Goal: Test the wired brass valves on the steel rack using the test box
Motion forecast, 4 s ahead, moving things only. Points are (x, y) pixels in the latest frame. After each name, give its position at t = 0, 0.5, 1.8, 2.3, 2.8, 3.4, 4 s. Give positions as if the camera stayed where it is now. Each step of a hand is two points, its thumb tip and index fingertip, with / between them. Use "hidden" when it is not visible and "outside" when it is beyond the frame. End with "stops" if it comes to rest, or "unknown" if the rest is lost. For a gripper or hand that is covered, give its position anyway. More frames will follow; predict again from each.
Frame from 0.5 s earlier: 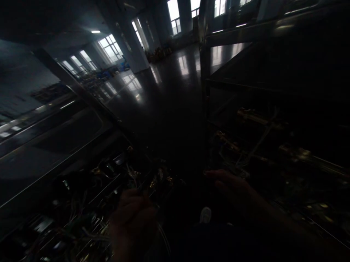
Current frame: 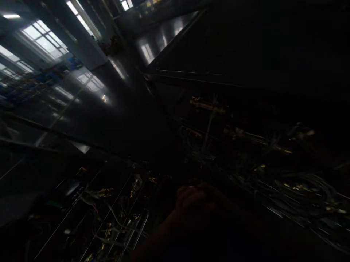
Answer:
black-handled cutters: hidden hidden hidden (218, 182) (268, 194) (258, 159) (247, 185)
grey valve cable coil: (196, 148) (201, 148) (205, 174) (200, 176) (165, 150) (190, 153) (190, 153)
grey valve cable coil: hidden (245, 167) (245, 167) (245, 167) (245, 167) (225, 167) (231, 164)
left hand: (202, 198)/(206, 195) (206, 160)/(209, 160) (207, 167)/(215, 170) (202, 167)/(206, 170) (160, 135)/(161, 137) (222, 178)/(226, 157) (215, 169)/(222, 164)

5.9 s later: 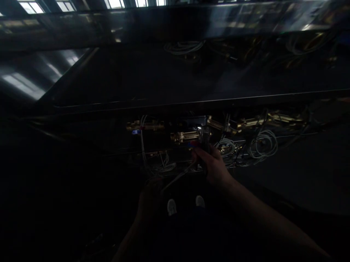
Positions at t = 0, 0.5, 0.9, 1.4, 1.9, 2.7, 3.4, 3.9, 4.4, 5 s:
black-handled cutters: (206, 146) (200, 155) (260, 164) (249, 163) (239, 155) (241, 149) (242, 145) (246, 125) (281, 159) (289, 161)
grey valve cable coil: (226, 151) (226, 151) (226, 151) (227, 152) (222, 156) (225, 156) (221, 154) (197, 177) (208, 168) (208, 168)
right hand: (193, 148)/(192, 147) (191, 158)/(188, 155) (254, 166)/(243, 162) (247, 164)/(241, 157) (240, 157)/(238, 146) (244, 152)/(231, 143) (245, 149)/(236, 147) (236, 129)/(235, 130) (288, 149)/(273, 151) (286, 163)/(283, 152)

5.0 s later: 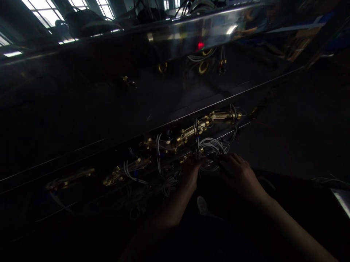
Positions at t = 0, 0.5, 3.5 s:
black-handled cutters: (223, 165) (212, 156) hidden
grey valve cable coil: (211, 153) (197, 161) (198, 172)
left hand: (205, 157)/(201, 155) (194, 160)/(189, 156) (196, 200)/(196, 194)
right hand: (221, 169)/(218, 157) (217, 159)/(206, 147) unknown

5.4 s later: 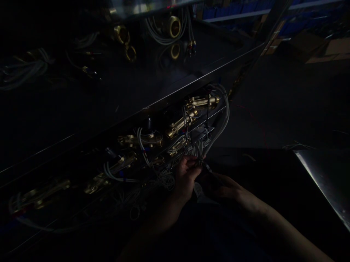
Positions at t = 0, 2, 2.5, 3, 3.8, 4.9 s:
black-handled cutters: (212, 176) (264, 122) (265, 119) (249, 143) (221, 183) (214, 185)
grey valve cable coil: (196, 153) (234, 160) (234, 141) (219, 141) hidden hidden
grey valve cable coil: hidden (216, 138) (225, 143) (232, 147) (223, 155) (222, 159)
right hand: (215, 191)/(203, 180) (254, 123)/(257, 129) (256, 118)/(252, 123) unknown

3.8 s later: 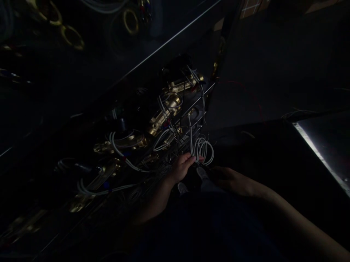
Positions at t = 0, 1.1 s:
black-handled cutters: (214, 173) (208, 176)

